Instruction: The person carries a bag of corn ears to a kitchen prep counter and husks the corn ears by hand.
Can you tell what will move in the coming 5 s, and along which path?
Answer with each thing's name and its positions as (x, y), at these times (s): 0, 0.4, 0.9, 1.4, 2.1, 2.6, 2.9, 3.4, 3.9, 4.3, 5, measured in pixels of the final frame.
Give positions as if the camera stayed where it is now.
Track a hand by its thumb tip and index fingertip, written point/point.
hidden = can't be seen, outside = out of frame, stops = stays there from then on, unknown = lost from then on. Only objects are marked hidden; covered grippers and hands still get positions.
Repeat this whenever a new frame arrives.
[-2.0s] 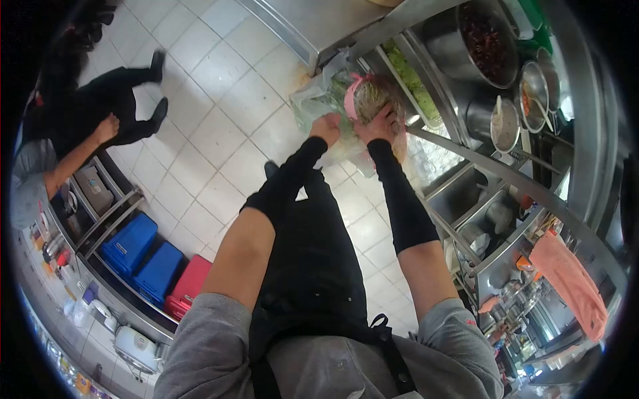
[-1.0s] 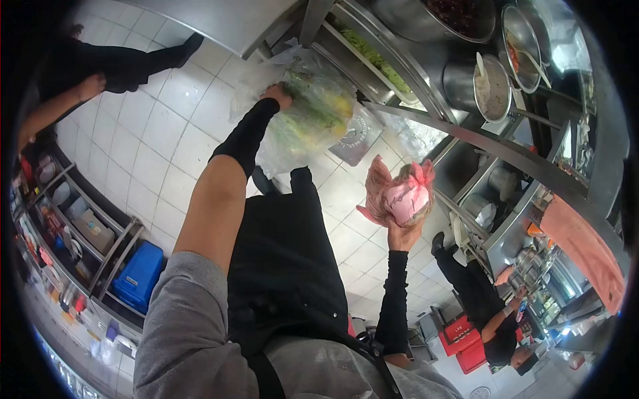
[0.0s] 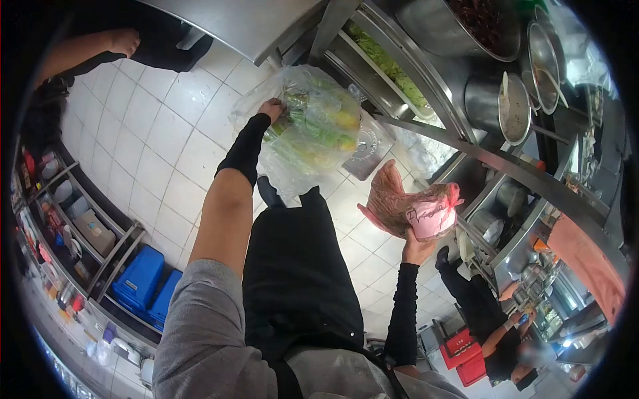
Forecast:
pink mesh sack of green stalks: (411, 207) (413, 212) (411, 207) (419, 212) (376, 127) (338, 110) (338, 110) (338, 110) (338, 110) (338, 110) hidden
clear plastic bag of corn ears: (310, 126) (312, 132) (338, 150) (337, 148) (287, 181) (257, 168) (272, 175) (297, 213) (351, 322) (387, 379) outside
left hand: (281, 107)/(280, 107) (278, 112)/(278, 112) (324, 153)/(318, 139) (310, 144)/(310, 140) (285, 168)/(277, 182) (244, 172)/(237, 178) (256, 188)/(250, 191) (289, 218)/(281, 207) (356, 303)/(350, 279) (398, 361)/(407, 346) (428, 391)/(430, 387)
right hand: (409, 229)/(431, 222) (411, 234)/(431, 227) (412, 230)/(434, 223) (419, 234)/(435, 230) (361, 163)/(397, 150) (262, 181)/(270, 179) (271, 180)/(270, 181) (298, 225)/(295, 225) (349, 333)/(345, 333) (390, 398)/outside outside

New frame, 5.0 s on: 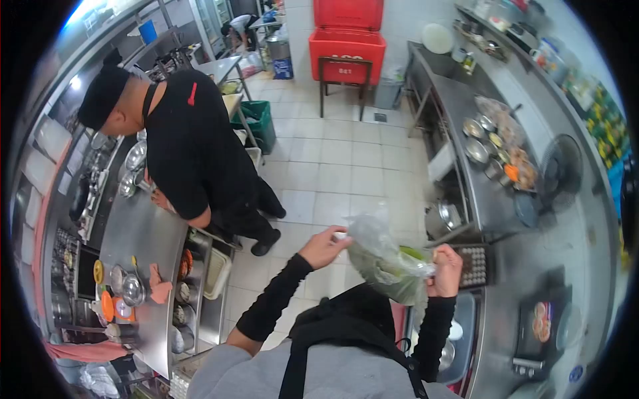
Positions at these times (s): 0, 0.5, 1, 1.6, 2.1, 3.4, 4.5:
clear plastic bag of corn ears: (387, 261) (398, 132) (356, 67) (288, 31) (233, 20) (207, 64) (207, 64)
left hand: (348, 242)/(344, 231) (383, 96)/(369, 99) (334, 57)/(332, 61) (271, 39)/(270, 38) (230, 25)/(227, 25) (204, 44)/(205, 46) (203, 51)/(202, 53)
right hand: (436, 254)/(434, 256) (420, 97)/(419, 97) (366, 31)/(365, 31) (295, 11)/(294, 10) (229, 7)/(228, 8) (191, 65)/(190, 66) (184, 60)/(185, 60)

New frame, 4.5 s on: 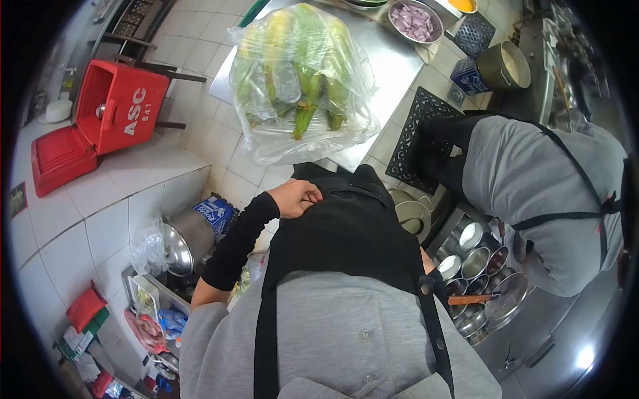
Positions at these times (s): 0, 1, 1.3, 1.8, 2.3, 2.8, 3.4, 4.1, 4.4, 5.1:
left hand: (309, 203)/(318, 200) (275, 226)/(278, 217) (255, 226)/(256, 218) (252, 218)/(257, 209) (255, 225)/(262, 212) (261, 223)/(263, 219) (253, 217)/(263, 205) (251, 203)/(258, 199) (307, 192)/(308, 191) (314, 210)/(311, 206)
right hand: (402, 260)/(399, 252) (392, 249)/(396, 252) (381, 246)/(390, 246) (370, 250)/(373, 246) (374, 255)/(378, 253) (382, 248)/(385, 248) (380, 248)/(383, 251) (373, 232)/(373, 220) (369, 220)/(368, 222) (357, 219)/(360, 232)

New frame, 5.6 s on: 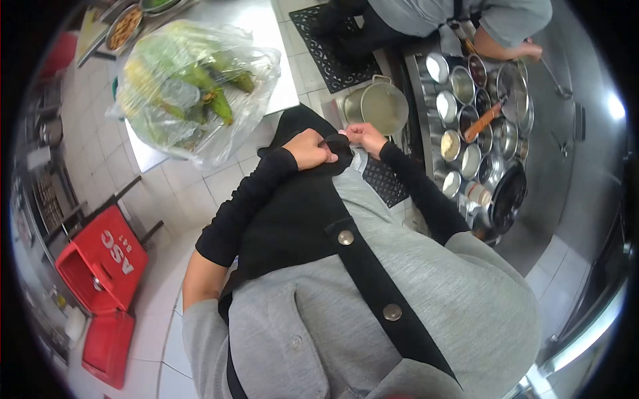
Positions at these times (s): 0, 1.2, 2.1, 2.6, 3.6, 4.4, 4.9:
left hand: (332, 158)/(323, 159) (381, 144)/(389, 140) (380, 130)/(380, 115) (376, 109)/(378, 98) (195, 56)/(177, 41) (54, 180)/(37, 185) unknown
right hand: (340, 133)/(347, 143) (377, 149)/(363, 146) (383, 107)/(365, 109) (376, 106)/(373, 106) (244, 30)/(245, 23) (198, 5)/outside outside/(120, 29)

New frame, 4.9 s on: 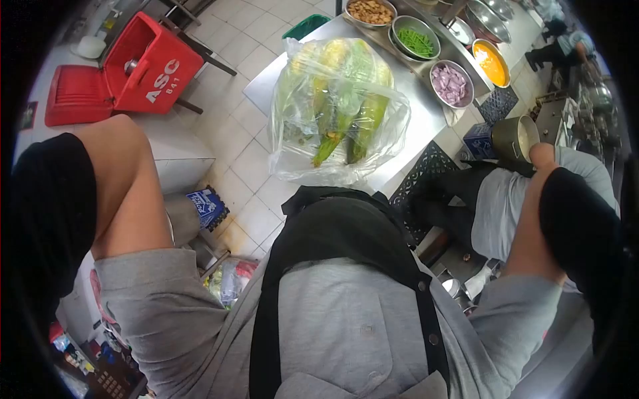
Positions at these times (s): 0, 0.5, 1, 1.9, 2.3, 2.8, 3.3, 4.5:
clear plastic bag of corn ears: (337, 110) (337, 110) (337, 110) (339, 98) (343, 105) (350, 101) (325, 112) (344, 124)
right hand: (412, 232)/(386, 184) (411, 248)/(389, 205) (395, 105)/(394, 97) (374, 113)/(377, 114) (393, 103)/(398, 102) (426, 100)/(429, 104) (418, 122)/(414, 104) (189, 137)/(189, 143)

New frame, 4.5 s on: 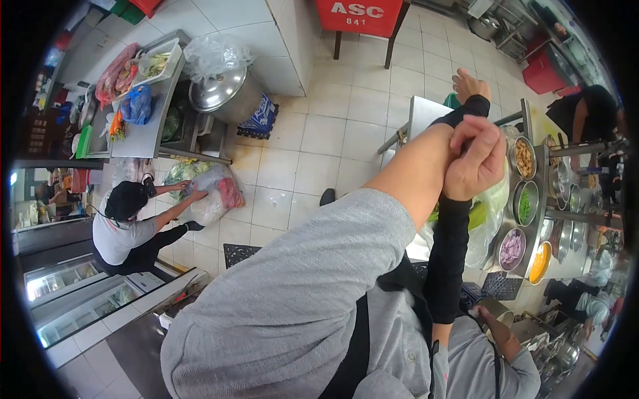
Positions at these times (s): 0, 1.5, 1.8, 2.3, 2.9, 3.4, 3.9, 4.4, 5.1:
clear plastic bag of corn ears: (477, 214) (477, 214) (475, 201) (473, 197) (466, 198) stops
ear of corn in green husk: (474, 220) (474, 220) (474, 220) (474, 220) (477, 217) (484, 227) (491, 227) (528, 194) (511, 168)
left hand: (475, 85)/(464, 76) (495, 148)/(505, 148) (471, 203)/(488, 195) (488, 169)/(492, 168) (481, 197)/(494, 193) (471, 217)/(493, 217) (490, 220)/(511, 224) (537, 194)/(536, 179) (522, 165)/(529, 157)
right hand: (491, 130)/(467, 120) (535, 196)/(518, 196) (476, 239)/(485, 232) (476, 232)/(486, 231) (464, 225)/(473, 231) (483, 227)/(473, 230) (495, 234)/(493, 232) (489, 229)/(492, 227) (527, 170)/(529, 168)

